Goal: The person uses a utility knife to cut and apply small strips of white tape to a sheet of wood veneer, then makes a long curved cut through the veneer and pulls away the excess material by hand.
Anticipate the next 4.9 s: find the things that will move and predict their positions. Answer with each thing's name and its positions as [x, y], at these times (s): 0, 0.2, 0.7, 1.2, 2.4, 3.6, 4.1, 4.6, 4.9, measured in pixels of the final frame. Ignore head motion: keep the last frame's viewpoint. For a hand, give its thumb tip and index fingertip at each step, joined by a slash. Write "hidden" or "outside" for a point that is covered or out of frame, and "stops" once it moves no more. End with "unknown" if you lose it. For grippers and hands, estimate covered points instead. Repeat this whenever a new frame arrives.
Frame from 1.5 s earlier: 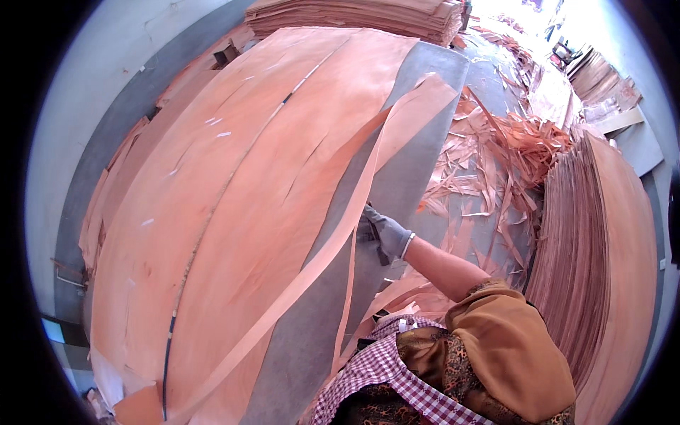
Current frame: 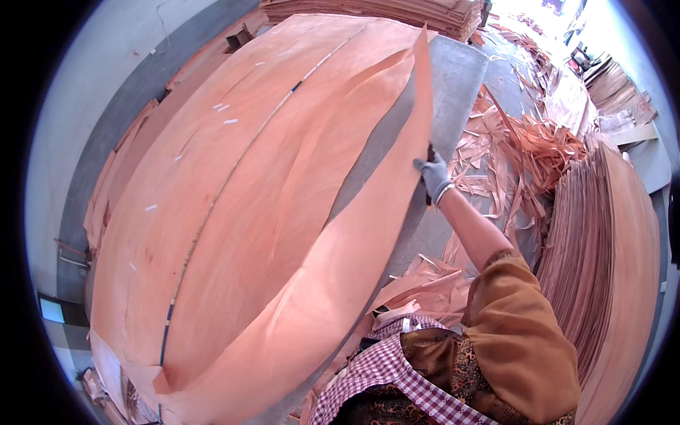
dark utility knife: [429, 170] [452, 167] [431, 187] [429, 185] [415, 193] [333, 296] [336, 313] [339, 330] [337, 336]
long wide veneer strip: [345, 266] [365, 259] [345, 236] [358, 232] [313, 294] outside [278, 383] [282, 370] [282, 367]
left hand: [236, 412]/[223, 411] [256, 402]/[244, 400] [254, 391]/[243, 388] [279, 375]/[277, 368] [298, 407]/[303, 398] outside outside outside outside
right hand: [414, 161]/[421, 147] [438, 153]/[438, 150] [429, 166]/[428, 170] [421, 169]/[420, 170] [415, 177]/[415, 178] [340, 303]/[327, 290] [345, 325]/[332, 311] [348, 332]/[333, 318] [344, 337]/[329, 321]

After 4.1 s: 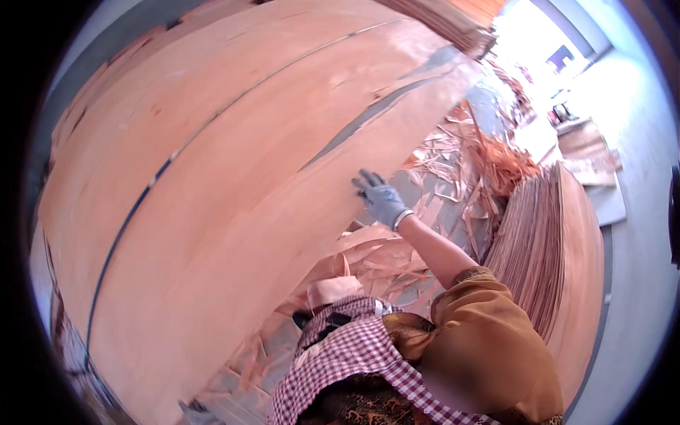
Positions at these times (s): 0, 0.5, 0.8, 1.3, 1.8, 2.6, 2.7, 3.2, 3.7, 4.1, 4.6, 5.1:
dark utility knife: [353, 191] [354, 205] [350, 212] [318, 230] [278, 253] [180, 331] [176, 328] [170, 336] [127, 385] [129, 401] [146, 360] [165, 321]
long wide veneer strip: [303, 228] [296, 217] [289, 226] [260, 274] [239, 296] [212, 300] [209, 300] [215, 307] [245, 283] stops
left hand: [178, 402]/[185, 394] [190, 401]/[190, 400] [192, 408]/[194, 408] [188, 397]/[188, 396] [201, 405]/[193, 407] [176, 411]/[164, 414] [174, 411]/[162, 413] [172, 416]/[160, 418] [142, 405]/[135, 406] [138, 403]/[135, 401] [143, 409]/[135, 410] [160, 364]/[142, 358]
right hand: [364, 197]/[356, 181] [362, 209]/[351, 191] [356, 215]/[347, 195] [381, 200]/[375, 189] [274, 253]/[263, 251] [184, 334]/[176, 328] [180, 330]/[172, 325] [173, 339]/[166, 332] [132, 388]/[137, 383] [139, 404]/[134, 397] [152, 358]/[152, 352] [177, 317]/[175, 312]

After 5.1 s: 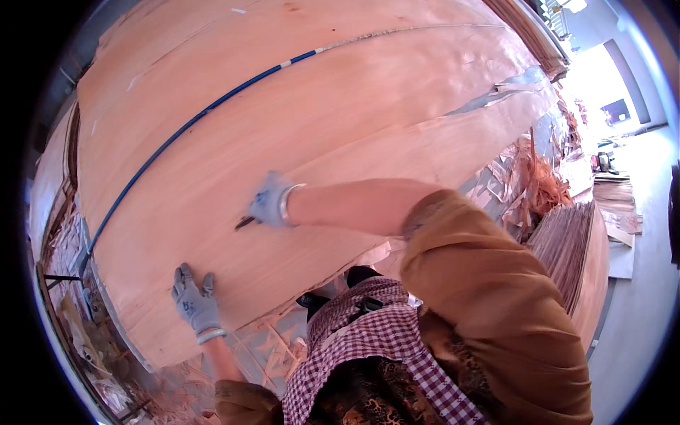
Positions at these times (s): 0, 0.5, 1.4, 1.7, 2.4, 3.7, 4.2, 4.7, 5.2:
dark utility knife: [245, 222] [403, 135] [325, 154] [434, 57] [409, 304] [422, 126] [416, 128] [410, 144] [374, 184]
narrow veneer offcut: hidden [361, 149] [284, 184] [216, 114] hidden hidden hidden hidden hidden
white tape strip: hidden hidden hidden hidden hidden [409, 138] [399, 130] stops
white tape strip: hidden hidden hidden hidden hidden [434, 183] [430, 185] [432, 190] [398, 198]
left hand: [207, 279]/[182, 268] [199, 286]/[178, 272] [208, 277]/[179, 274] [212, 276]/[193, 284] [199, 275]/[186, 275] [395, 164]/[398, 147] [396, 150]/[397, 131] [397, 157]/[405, 142] [310, 218]/[300, 188]
right hand: [267, 219]/[263, 213] [425, 133]/[420, 134] [338, 160]/[333, 149] [421, 61]/[426, 64] [418, 318]/[405, 312] [409, 137]/[412, 135] [409, 143]/[413, 140] [411, 162]/[411, 165] [374, 198]/[371, 198]

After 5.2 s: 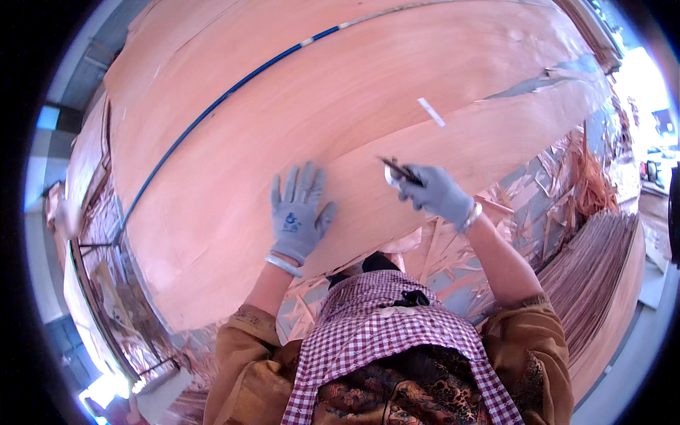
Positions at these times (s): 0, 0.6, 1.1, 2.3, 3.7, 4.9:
dark utility knife: [402, 171] [360, 146] [279, 206] [173, 273] [175, 305] [235, 297]
white tape strip: [391, 177] [352, 164] [324, 165] stops
white tape strip: hidden hidden [263, 226] [193, 255] stops
white tape strip: [426, 187] [376, 193] [293, 247] [176, 287] [159, 295] [159, 295]
left hand: [330, 203]/[320, 171] [344, 181]/[344, 159] [278, 246]/[268, 217] [173, 298]/[166, 288] [199, 322]/[207, 316] [199, 330]/[209, 325]
right hand: [399, 187]/[397, 186] [359, 163]/[375, 160] [282, 223]/[284, 218] [177, 285]/[182, 280] [182, 309]/[186, 303] [246, 297]/[249, 286]

